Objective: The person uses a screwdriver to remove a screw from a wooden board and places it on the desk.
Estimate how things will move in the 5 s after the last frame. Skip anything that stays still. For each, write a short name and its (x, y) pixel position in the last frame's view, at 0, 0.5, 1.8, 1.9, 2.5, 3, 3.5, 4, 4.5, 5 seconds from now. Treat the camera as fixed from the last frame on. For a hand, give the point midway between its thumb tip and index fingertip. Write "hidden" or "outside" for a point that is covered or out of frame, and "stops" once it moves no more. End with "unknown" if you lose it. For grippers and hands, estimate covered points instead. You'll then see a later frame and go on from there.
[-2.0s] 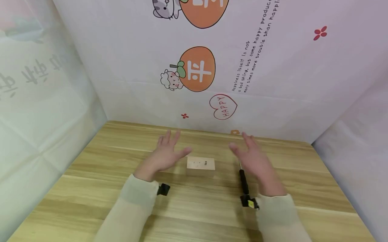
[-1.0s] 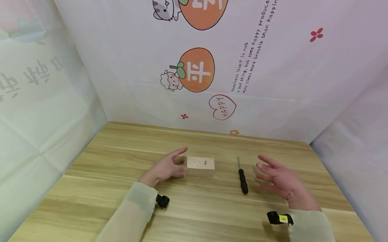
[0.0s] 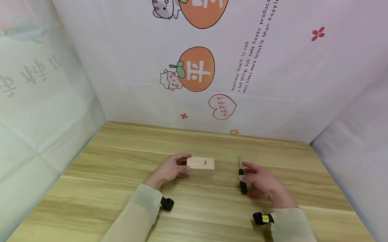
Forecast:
black-handled screwdriver: (242, 177) (241, 177) (257, 155) (257, 154) (262, 152) (253, 144) (236, 141) (220, 147) (216, 148) (210, 149)
right hand: (244, 171) (240, 176) (267, 154) (269, 151) (281, 146) (271, 133) (250, 128) (228, 135) (223, 136) (214, 137)

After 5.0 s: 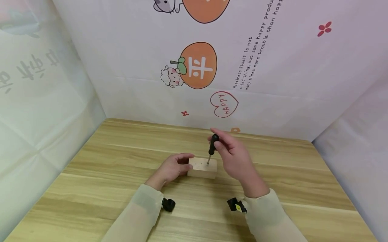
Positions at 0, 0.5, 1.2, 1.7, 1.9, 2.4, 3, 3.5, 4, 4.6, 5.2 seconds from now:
right hand: (216, 135) (209, 137) (207, 140) (210, 134) (208, 136) (206, 142) (207, 134) (208, 138) (209, 140) (207, 135) (206, 138)

